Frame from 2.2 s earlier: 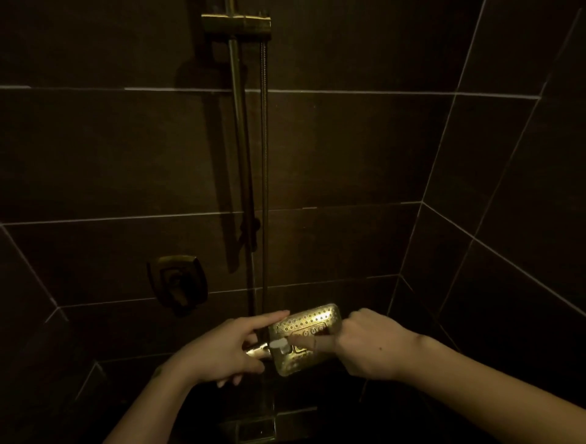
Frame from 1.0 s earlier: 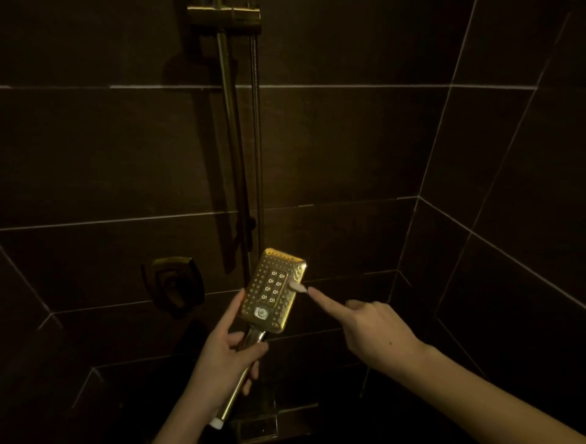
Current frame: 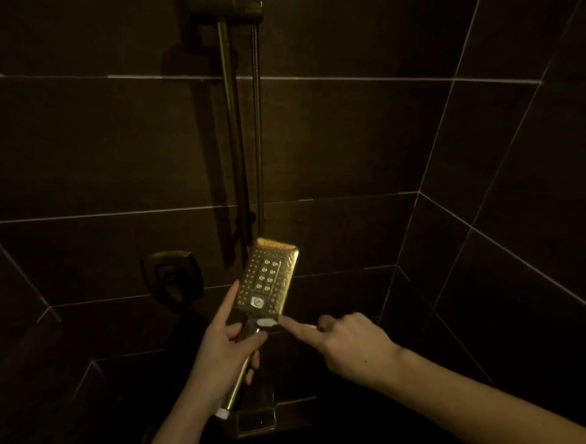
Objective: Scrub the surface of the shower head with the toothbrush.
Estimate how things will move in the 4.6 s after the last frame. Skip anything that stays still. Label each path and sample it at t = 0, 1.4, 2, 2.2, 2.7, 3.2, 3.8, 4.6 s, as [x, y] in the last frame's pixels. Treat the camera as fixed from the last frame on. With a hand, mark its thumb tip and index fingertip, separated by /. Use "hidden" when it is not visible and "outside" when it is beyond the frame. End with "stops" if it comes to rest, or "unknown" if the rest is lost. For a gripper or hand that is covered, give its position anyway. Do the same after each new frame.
gold handheld shower head: [264, 288] [256, 286] [258, 294] [259, 289] [263, 306] [269, 338] [267, 352] [267, 336]
white toothbrush: [288, 324] [297, 277] [287, 313] [286, 320] [298, 319] [311, 308] [315, 351] [337, 268]
left hand: [266, 336]/[237, 277] [261, 319]/[228, 269] [260, 323]/[229, 278] [260, 319]/[229, 274] [263, 339]/[235, 289] [248, 372]/[245, 304] [247, 385]/[250, 317] [244, 367]/[249, 300]
right hand: [314, 343]/[282, 306] [326, 306]/[295, 261] [313, 340]/[281, 299] [311, 349]/[279, 303] [322, 347]/[292, 305] [339, 313]/[298, 289] [347, 349]/[312, 340] [363, 286]/[331, 252]

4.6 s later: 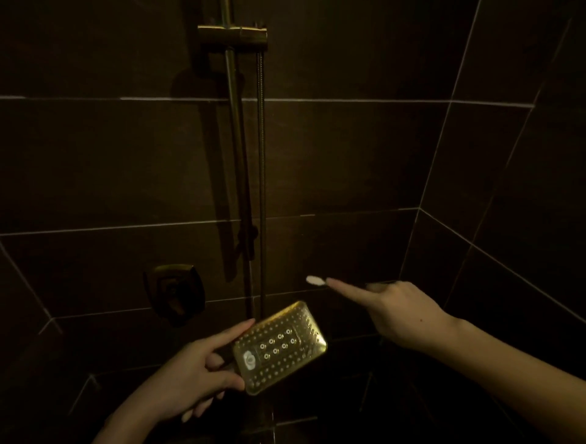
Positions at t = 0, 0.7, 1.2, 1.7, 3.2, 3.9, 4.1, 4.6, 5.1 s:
gold handheld shower head: [266, 352] [277, 358] [273, 321] [249, 306] [277, 312] [283, 316] [287, 317] [286, 313] [287, 321]
white toothbrush: [337, 285] [330, 337] [313, 325] [292, 311] [276, 327] [283, 350] [303, 312] [305, 332] [330, 296]
left hand: [243, 383]/[250, 315] [255, 386]/[259, 317] [264, 359]/[247, 300] [259, 335]/[220, 296] [270, 347]/[243, 299] [277, 346]/[252, 301] [285, 346]/[256, 301] [285, 345]/[256, 298] [287, 353]/[258, 305]
right hand: [362, 302]/[331, 269] [358, 351]/[319, 322] [347, 356]/[309, 307] [312, 347]/[287, 297] [294, 357]/[268, 308] [306, 376]/[275, 331] [322, 342]/[298, 295] [332, 369]/[301, 315] [346, 333]/[324, 283]

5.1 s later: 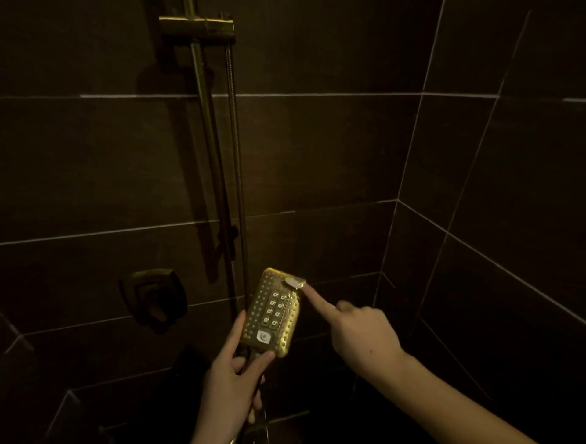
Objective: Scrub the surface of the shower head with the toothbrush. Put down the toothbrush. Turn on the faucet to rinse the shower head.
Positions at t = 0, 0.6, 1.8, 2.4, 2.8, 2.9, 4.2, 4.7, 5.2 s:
gold handheld shower head: [270, 320] [278, 319] [425, 348] [481, 380] [473, 377] [468, 376] [446, 319] [191, 178] [68, 119]
white toothbrush: [311, 292] [313, 295] outside hidden outside outside hidden hidden hidden
left hand: [271, 353]/[239, 306] [284, 348]/[254, 304] [422, 396]/[400, 327] [472, 430]/[457, 351] [464, 426]/[449, 350] [460, 426]/[444, 349] [438, 364]/[421, 299] [208, 226]/[152, 167] [104, 175]/outside
right hand: [329, 328]/[305, 280] [329, 327]/[310, 285] outside unknown

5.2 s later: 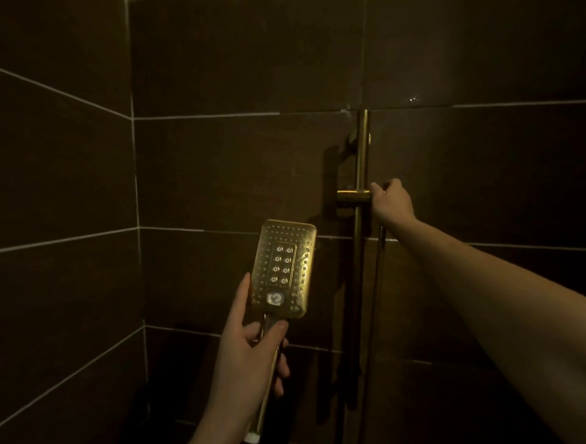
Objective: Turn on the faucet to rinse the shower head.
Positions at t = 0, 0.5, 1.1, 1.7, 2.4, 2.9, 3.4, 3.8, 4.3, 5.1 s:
gold handheld shower head: [279, 279] [292, 288] [267, 306] [160, 424] outside outside outside outside outside outside
metal shower hose: [369, 375] [369, 375] [365, 362] outside outside outside outside outside outside outside
left hand: [287, 322]/[245, 271] [298, 329]/[263, 276] [272, 348]/[235, 296] outside/[129, 422] outside outside outside outside outside outside
right hand: [374, 183]/[381, 184] [382, 188]/[379, 189] [394, 160]/[388, 165] [236, 320]/[244, 332] outside outside outside outside outside outside

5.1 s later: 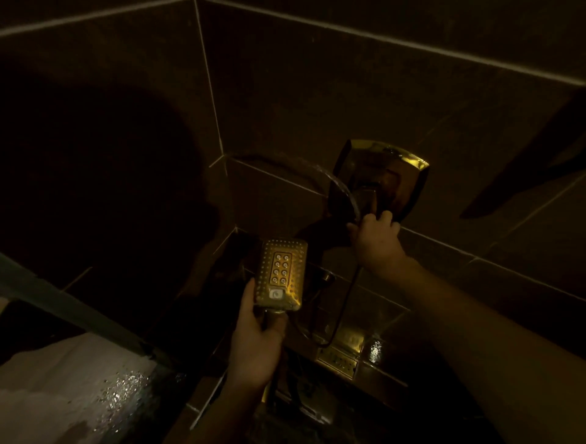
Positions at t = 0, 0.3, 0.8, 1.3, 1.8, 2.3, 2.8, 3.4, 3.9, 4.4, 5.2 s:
gold handheld shower head: [279, 280] [290, 267] [302, 277] [286, 294] [296, 259] [296, 268] [307, 286] [313, 279] [320, 302] [282, 277] [280, 282]
metal shower hose: [339, 320] [358, 329] [358, 339] [340, 352] [345, 364] [360, 361] [369, 350] [364, 359] [377, 357] [359, 340] [384, 344]
left hand: [284, 311]/[257, 272] [290, 296]/[263, 258] [299, 311]/[276, 266] [299, 314]/[274, 268] [294, 303]/[270, 258] [301, 298]/[273, 260] [306, 319]/[283, 273] [317, 313]/[293, 268] [317, 334]/[306, 282] [287, 311]/[260, 274] [289, 315]/[266, 287]
right hand: [350, 224]/[361, 224] [362, 242]/[360, 232] [318, 240]/[322, 244] [295, 270]/[304, 233] [288, 294]/[281, 280] [321, 280]/[320, 269] [329, 254]/[326, 233] [318, 295]/[320, 282] [325, 265]/[319, 240] [364, 266]/[364, 252] [376, 287]/[374, 280]

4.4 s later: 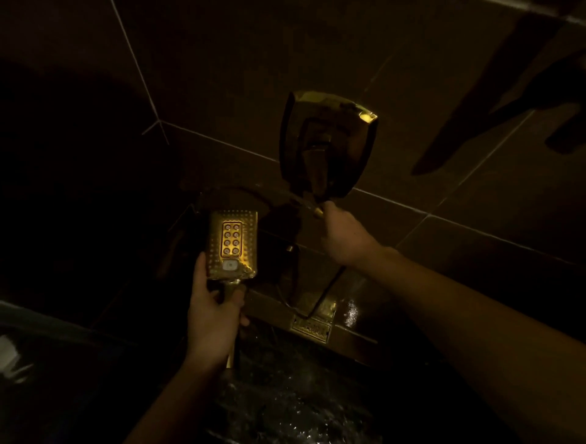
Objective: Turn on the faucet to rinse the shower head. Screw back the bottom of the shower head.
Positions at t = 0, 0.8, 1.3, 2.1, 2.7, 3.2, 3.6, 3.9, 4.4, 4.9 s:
gold handheld shower head: [232, 250] [230, 256] [255, 257] [277, 262] [339, 229] [439, 150] [433, 111] [500, 138] hidden hidden
metal shower hose: [316, 307] [343, 307] [349, 342] outside outside outside outside hidden hidden hidden
left hand: [239, 285]/[206, 248] [241, 289]/[215, 262] [266, 293]/[266, 294] [395, 248]/[397, 270] [510, 240]/[526, 263] outside outside outside unknown
right hand: [318, 232]/[318, 217] [333, 252]/[333, 246] [342, 264]/[342, 264] [510, 384]/[484, 359] outside outside outside outside unknown

